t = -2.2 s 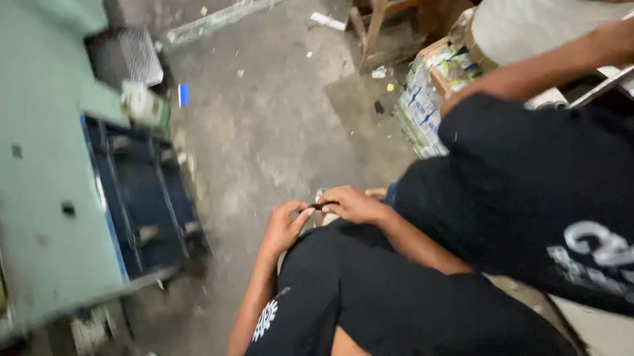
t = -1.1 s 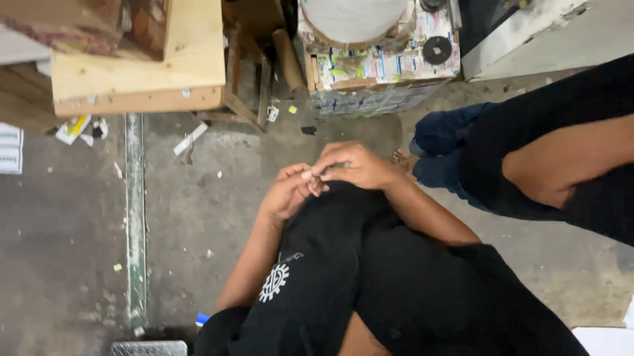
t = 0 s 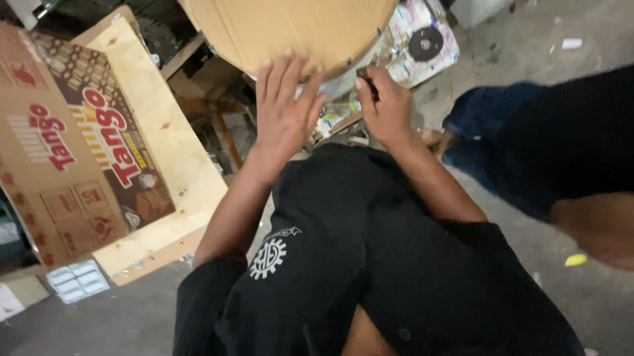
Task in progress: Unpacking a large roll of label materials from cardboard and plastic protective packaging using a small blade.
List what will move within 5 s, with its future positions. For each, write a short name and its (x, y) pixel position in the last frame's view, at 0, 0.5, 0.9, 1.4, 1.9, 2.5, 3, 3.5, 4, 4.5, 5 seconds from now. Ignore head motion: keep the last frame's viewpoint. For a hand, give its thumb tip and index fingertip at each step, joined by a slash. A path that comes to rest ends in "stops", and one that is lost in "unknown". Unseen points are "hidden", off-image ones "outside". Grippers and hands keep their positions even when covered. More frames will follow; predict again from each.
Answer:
small dark cutter blade: (367, 79) (350, 68) (350, 82) (380, 71) (380, 42) (373, 58) (347, 86) (396, 8) (389, 22) (356, 73) (408, 18)
left hand: (324, 95)/(318, 68) (320, 78)/(313, 39) (318, 80)/(312, 41) (325, 84)/(340, 63) (339, 76)/(340, 67) (345, 79)/(341, 72) (354, 83)/(346, 71) stops
right hand: (358, 83)/(362, 77) (349, 71)/(354, 69) (350, 87)/(355, 86) (378, 78)/(383, 72) (384, 52)/(389, 45) (371, 67)/(368, 70) (347, 89)/(345, 94) (401, 9)/(395, 22) (391, 26)/(384, 37) (361, 79)/(358, 87) (409, 29)/(400, 33)

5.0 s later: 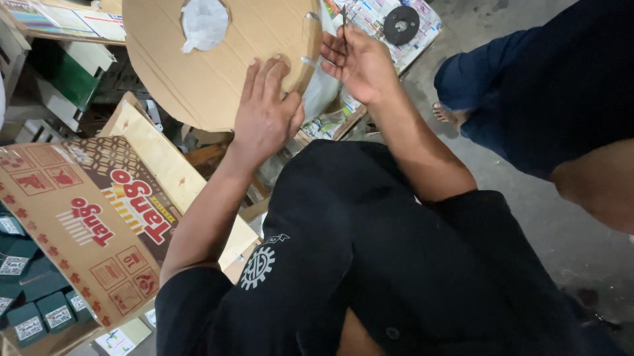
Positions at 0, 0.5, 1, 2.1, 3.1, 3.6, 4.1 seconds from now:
small dark cutter blade: (344, 20) (342, 16) outside (326, 67) (310, 75) (306, 82) (302, 89)
torn strip of taped cardboard: (311, 42) (325, 41) (317, 31) (302, 43) hidden hidden hidden
left hand: (301, 104)/(290, 100) (305, 112)/(292, 106) (316, 54)/outside (298, 84)/(303, 59) (298, 70)/(301, 56) (301, 100)/(307, 78) unknown
right hand: (348, 29)/(341, 36) (349, 17)/(338, 24) outside/(328, 1) (328, 77)/(324, 70) (311, 75)/(309, 72) (303, 92)/(304, 94) (301, 94)/(299, 95)

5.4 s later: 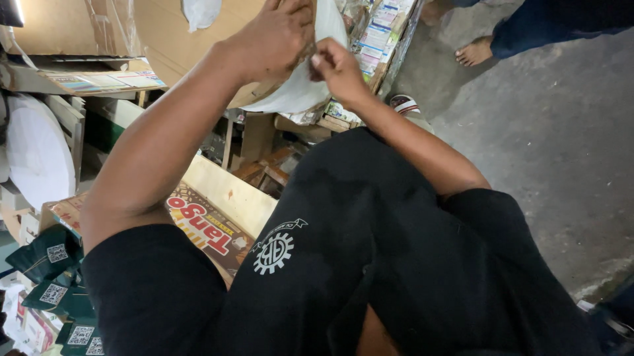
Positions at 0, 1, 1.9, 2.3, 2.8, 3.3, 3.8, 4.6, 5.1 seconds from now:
small dark cutter blade: (313, 52) (316, 64) outside outside outside outside outside (358, 28) (314, 68)
large wrapped roll with round cardboard cap: (230, 28) (214, 29) (214, 29) (214, 29) (214, 29) outside (220, 1) (226, 20) (233, 11)
torn strip of taped cardboard: hidden (251, 120) (202, 128) (189, 130) hidden hidden hidden hidden hidden
left hand: (293, 58)/(301, 35) (243, 126)/(239, 124) (157, 172)/(162, 178) (177, 138)/(184, 137) (180, 83)/(179, 81) (186, 68)/(168, 66) (242, 89)/(262, 92) (288, 84)/(284, 58) (278, 80)/(285, 69)
right hand: (315, 56)/(312, 56) (314, 69)/(315, 63) outside outside outside outside outside (360, 26)/(355, 29) (315, 75)/(317, 71)

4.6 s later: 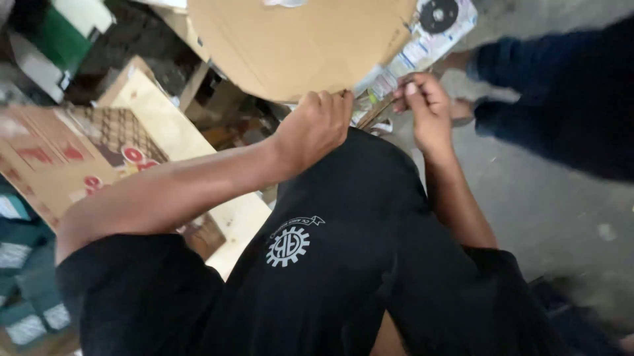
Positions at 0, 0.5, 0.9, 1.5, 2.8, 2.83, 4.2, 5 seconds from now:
small dark cutter blade: (408, 83) (351, 96) (335, 96) (331, 101) (319, 99) (319, 98) (324, 104) (324, 103)
large wrapped roll with round cardboard cap: (302, 25) (310, 15) (311, 22) (304, 47) (296, 63) (296, 64) (293, 46) (295, 52)
left hand: (333, 116)/(341, 90) (319, 99)/(329, 90) (318, 104)/(322, 91) (320, 94)/(317, 83) (296, 96)/(326, 90) (296, 95)/(327, 90) (303, 106)/(302, 94) (304, 105)/(296, 96)
right hand: (411, 84)/(405, 82) (350, 104)/(351, 99) (342, 106)/(336, 98) (330, 109)/(329, 102) (324, 107)/(326, 99) stops

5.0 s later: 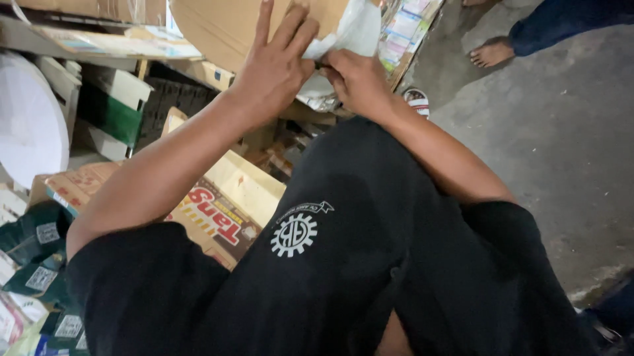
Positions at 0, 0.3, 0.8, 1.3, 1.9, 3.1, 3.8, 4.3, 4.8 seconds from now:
small dark cutter blade: (321, 65) (322, 62) (323, 56) outside outside outside outside outside outside
large wrapped roll with round cardboard cap: (272, 20) (277, 15) (274, 16) (272, 9) outside outside outside outside outside
left hand: (300, 72)/(292, 67) (293, 79)/(293, 74) (283, 98)/(282, 88) (297, 89)/(253, 65) (271, 80)/(296, 77) (265, 71)/(289, 53) (290, 70)/(308, 63) (290, 79)/(301, 66) (293, 80)/(295, 71)
right hand: (324, 71)/(323, 62) (325, 83)/(325, 79) (324, 67)/(322, 65) outside outside outside outside outside outside

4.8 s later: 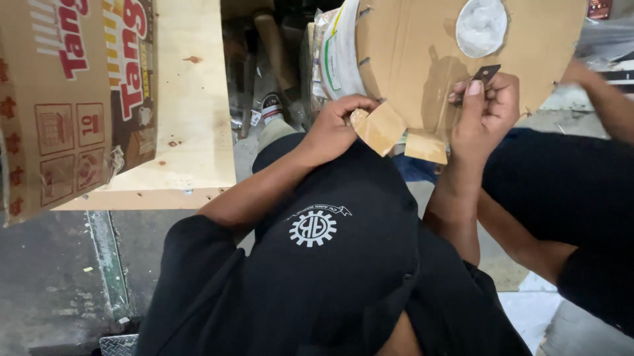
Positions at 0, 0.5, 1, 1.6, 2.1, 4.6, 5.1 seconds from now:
small dark cutter blade: (485, 75) (478, 79) (465, 83) (490, 76) (358, 123) (351, 76) (336, 69)
large wrapped roll with round cardboard cap: (466, 42) (477, 40) (475, 41) (454, 76) (414, 95) hidden hidden
left hand: (372, 118)/(375, 109) (376, 100)/(358, 52) (374, 96)/(355, 48) (353, 101)/(339, 74) (330, 65)/(335, 57) unknown
right hand: (475, 81)/(479, 83) (471, 86)/(474, 85) (463, 90)/(462, 92) (480, 93)/(489, 76) (357, 134)/(362, 134) (346, 90)/(353, 90) (332, 85)/(341, 81)

